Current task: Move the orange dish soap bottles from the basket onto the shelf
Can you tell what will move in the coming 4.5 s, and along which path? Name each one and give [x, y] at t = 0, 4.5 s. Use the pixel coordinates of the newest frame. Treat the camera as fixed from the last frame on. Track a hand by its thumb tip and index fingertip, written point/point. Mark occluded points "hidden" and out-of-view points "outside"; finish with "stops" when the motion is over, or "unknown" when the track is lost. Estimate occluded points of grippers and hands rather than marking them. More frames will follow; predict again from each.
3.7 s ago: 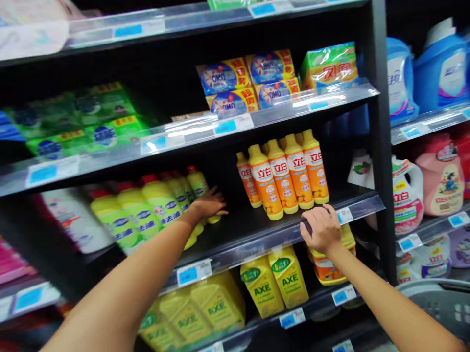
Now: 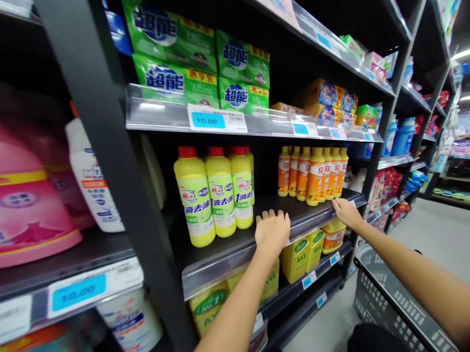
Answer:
right hand: [332, 202]/[335, 210] [298, 217]/[295, 212]

